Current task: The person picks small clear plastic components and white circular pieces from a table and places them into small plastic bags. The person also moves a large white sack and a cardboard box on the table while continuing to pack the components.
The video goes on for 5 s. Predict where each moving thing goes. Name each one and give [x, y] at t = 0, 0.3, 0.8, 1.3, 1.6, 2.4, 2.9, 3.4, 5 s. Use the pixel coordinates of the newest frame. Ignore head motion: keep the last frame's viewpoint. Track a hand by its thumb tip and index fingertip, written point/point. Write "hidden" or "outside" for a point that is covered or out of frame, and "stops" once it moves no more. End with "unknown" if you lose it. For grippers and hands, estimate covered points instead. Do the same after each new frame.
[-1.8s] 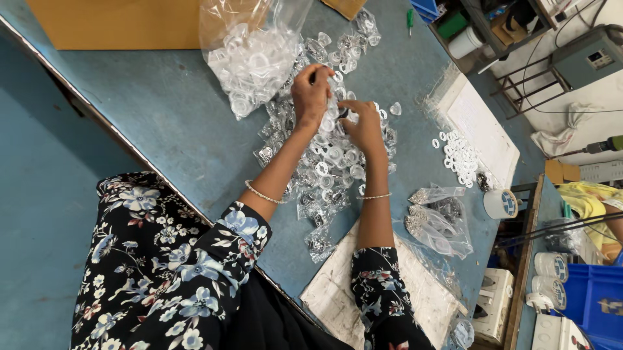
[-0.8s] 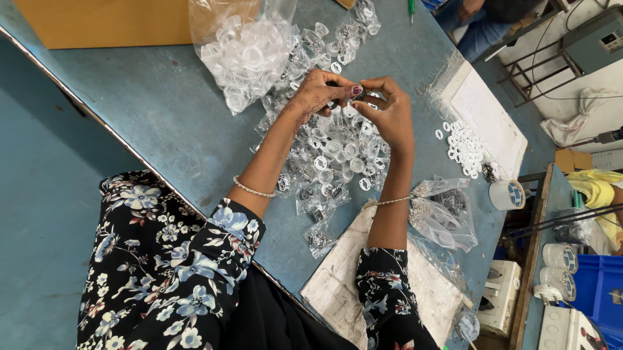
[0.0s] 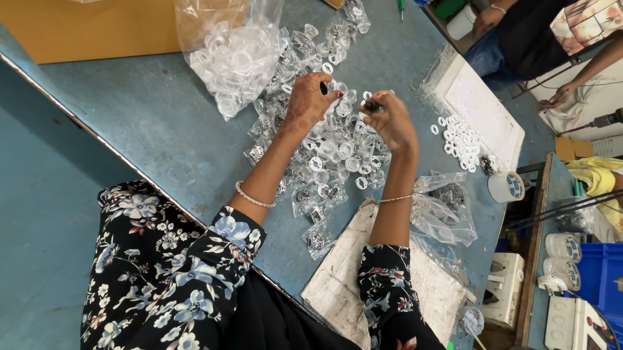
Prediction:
handful of black plastic caps: [323, 87] [318, 78] [334, 87] [350, 97] [344, 109] [338, 106] [336, 105] [319, 99] hidden
black plastic cap: [372, 106] [377, 106] [386, 106] [396, 106] [378, 108] [364, 107] [362, 108] [380, 113] hidden
left hand: [341, 94]/[333, 82] [339, 82]/[333, 75] [386, 45]/outside [372, 98]/[369, 91] [370, 120]/[366, 97] [363, 119]/[363, 94] [362, 121]/[364, 98] [340, 103]/[341, 101] unknown
right hand: [381, 97]/[377, 99] [352, 114]/[367, 130] [358, 112]/[365, 124] [408, 100]/[397, 100] [386, 102]/[376, 104] [370, 107]/[366, 101] [370, 108]/[364, 104] [380, 109]/[375, 106] [599, 140]/[585, 136]

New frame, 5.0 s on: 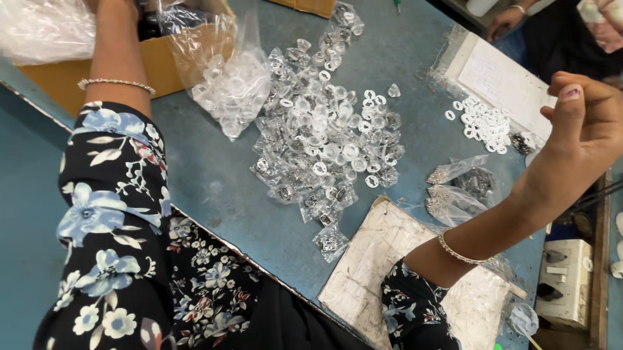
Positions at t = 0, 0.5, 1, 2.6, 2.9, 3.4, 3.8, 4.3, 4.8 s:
right hand: [572, 90]/[560, 88] outside outside [386, 78]/[395, 64] [371, 73]/[367, 67] [352, 27]/[348, 8] [353, 11]/[357, 14] [339, 53]/[346, 45] [354, 66]/[355, 62]

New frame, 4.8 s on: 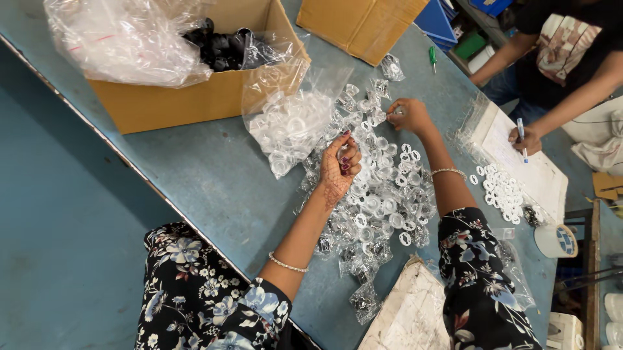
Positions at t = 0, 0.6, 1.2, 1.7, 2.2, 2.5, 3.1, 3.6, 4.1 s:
handful of clear plastic caps: [346, 156] [367, 150] [395, 186] [396, 206] [349, 149] [364, 193] [391, 237] [320, 116] hidden
left hand: [348, 134]/[349, 145] [358, 130]/[369, 123] [396, 176]/[400, 171] [404, 219]/[405, 203] [359, 115]/[375, 78] [373, 52]/[384, 10] unknown
right hand: [385, 117]/[386, 113] [371, 149]/[367, 136] [405, 113]/[405, 110] [414, 201]/[382, 193] [355, 185]/[347, 178] [383, 179]/[375, 180] [408, 228]/[398, 227] [323, 103]/[307, 107] [310, 111]/[297, 115]

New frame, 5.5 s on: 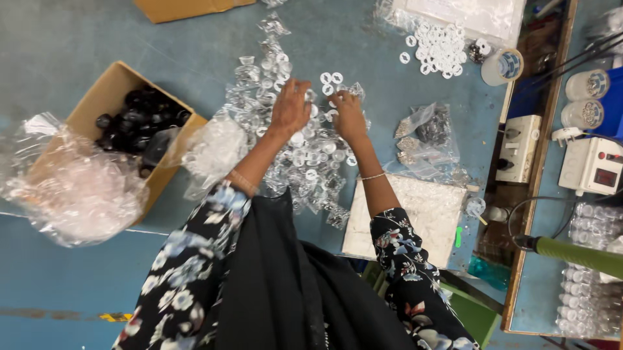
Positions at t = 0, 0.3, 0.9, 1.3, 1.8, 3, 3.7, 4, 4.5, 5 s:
plastic bag of clear caps: [214, 151] [214, 151] [214, 151] [214, 151] [214, 151] [214, 151] [239, 132] [230, 148] [215, 150] [215, 150]
handful of clear plastic caps: hidden [306, 94] [303, 106] [301, 112] [254, 132] [207, 147] hidden hidden hidden hidden
handful of clear plastic caps: hidden [351, 101] [350, 95] [350, 91] [325, 108] [265, 135] hidden hidden hidden hidden
handful of clear plastic caps: hidden hidden hidden hidden hidden hidden hidden hidden [301, 117] [299, 66]
left hand: [312, 102]/[313, 82] [310, 104]/[313, 86] [316, 105]/[302, 102] [308, 117]/[303, 106] [259, 105]/[261, 115] [208, 132]/[226, 130] [200, 133]/[208, 128] [198, 141]/[213, 137] [289, 132]/[284, 113] [271, 103]/[279, 116]
right hand: [339, 110]/[325, 95] [344, 95]/[343, 88] [326, 91]/[342, 76] [349, 80]/[342, 83] [319, 111]/[318, 97] [265, 137]/[260, 125] [205, 148]/[206, 129] [273, 114]/[271, 109] [293, 115]/[298, 100] [279, 53]/[290, 46]

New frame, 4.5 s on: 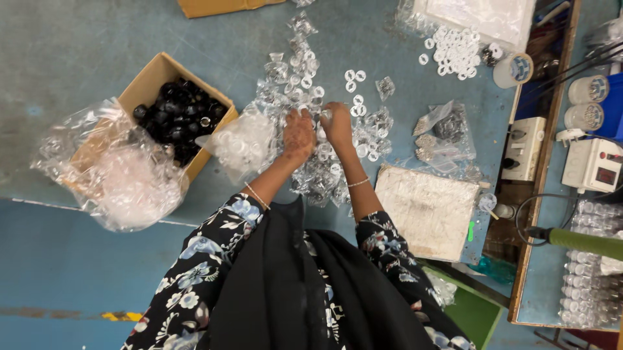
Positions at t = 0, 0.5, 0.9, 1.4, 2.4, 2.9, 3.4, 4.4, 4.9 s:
plastic bag of clear caps: [243, 143] [243, 143] [243, 143] [243, 143] [255, 148] [252, 148] [241, 135] stops
handful of clear plastic caps: [324, 114] [327, 64] [316, 71] [333, 105] [238, 128] hidden hidden hidden hidden
left hand: [310, 128]/[305, 110] [294, 99]/[300, 112] [294, 120]/[292, 114] [298, 117]/[299, 118] [233, 133]/[235, 141] [241, 117]/[248, 113] outside outside [63, 317]/[57, 261]
right hand: [317, 111]/[322, 97] [309, 51]/[319, 44] [300, 66]/[311, 52] [335, 96]/[333, 91] [231, 126]/[238, 122] [251, 132]/[254, 131] outside unknown

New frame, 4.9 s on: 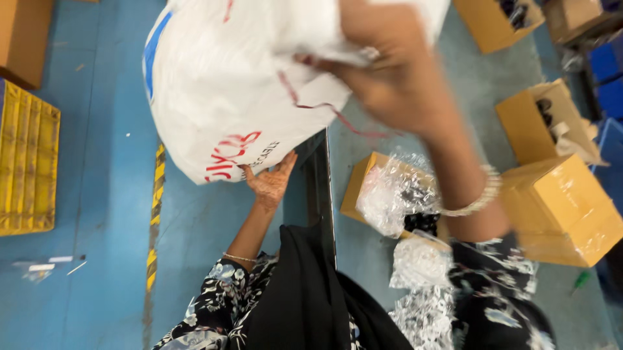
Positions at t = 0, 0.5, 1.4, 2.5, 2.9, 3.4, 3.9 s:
large white printed sack: [258, 87] [233, 145] [281, 162] [274, 158] [282, 159] [281, 153] [281, 153]
left hand: [237, 157]/[274, 143] [224, 201]/[221, 220] [257, 163]/[257, 136] [237, 139]/[234, 140] [281, 152]/[247, 133] [290, 112]/[266, 88] [428, 306]/[436, 303]
right hand: [321, 76]/[329, 55] [269, 205]/[266, 195] [282, 225]/[285, 221] [298, 219]/[295, 213] [306, 224]/[310, 205] [373, 277]/[372, 269] [427, 329]/[439, 321]

